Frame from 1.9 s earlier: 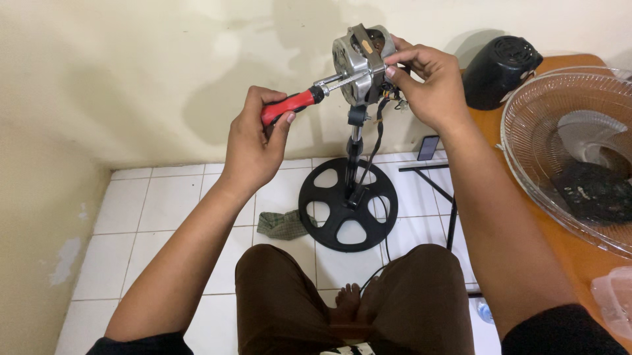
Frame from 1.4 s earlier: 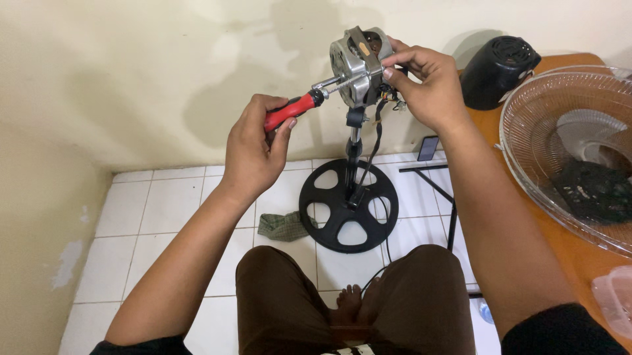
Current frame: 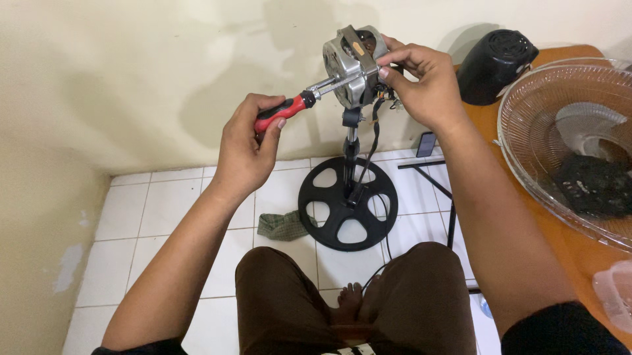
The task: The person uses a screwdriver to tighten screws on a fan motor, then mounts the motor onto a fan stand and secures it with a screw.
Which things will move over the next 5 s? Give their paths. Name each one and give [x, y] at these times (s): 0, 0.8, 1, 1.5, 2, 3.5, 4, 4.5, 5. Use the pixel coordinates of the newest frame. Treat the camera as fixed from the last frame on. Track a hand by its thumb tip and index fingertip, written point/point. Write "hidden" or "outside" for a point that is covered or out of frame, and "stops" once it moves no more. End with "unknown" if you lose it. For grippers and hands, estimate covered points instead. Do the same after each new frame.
left hand: [280, 119]/[279, 102] [288, 128]/[291, 108] [290, 129]/[293, 111] [292, 123]/[290, 111] [276, 106]/[279, 115] [290, 125]/[287, 101] [276, 110]/[275, 102] [270, 108]/[281, 110] [278, 114]/[280, 106]

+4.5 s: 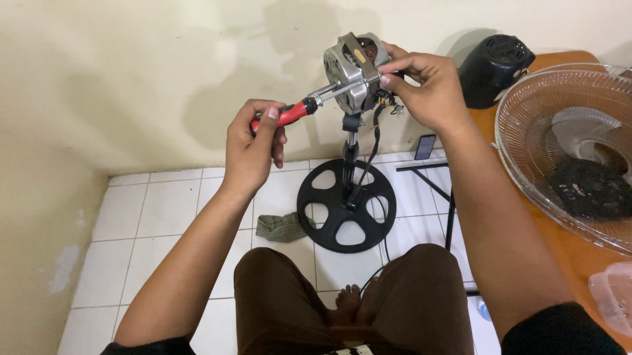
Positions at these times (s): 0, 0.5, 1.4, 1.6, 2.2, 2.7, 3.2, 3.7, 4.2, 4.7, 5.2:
left hand: [273, 109]/[284, 110] [281, 115]/[284, 107] [284, 113]/[287, 109] [289, 117]/[286, 109] [268, 103]/[283, 111] [285, 121]/[278, 109] [261, 96]/[278, 102] [283, 117]/[288, 91] [277, 103]/[274, 101] [283, 111]/[270, 94] [296, 127]/[293, 107]

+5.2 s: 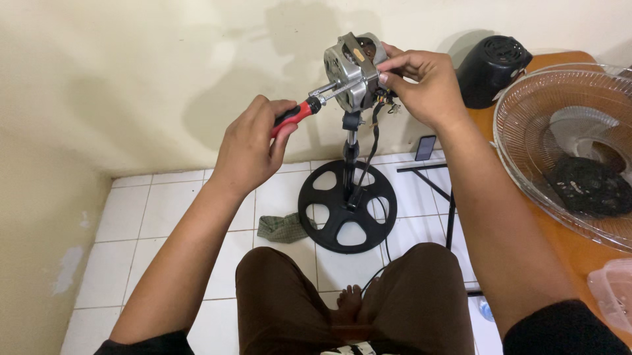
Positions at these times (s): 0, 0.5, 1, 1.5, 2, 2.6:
left hand: [293, 126]/[290, 105] [296, 117]/[291, 108] [279, 109]/[290, 112] [284, 117]/[291, 108] [289, 123]/[292, 108] [288, 123]/[292, 106]

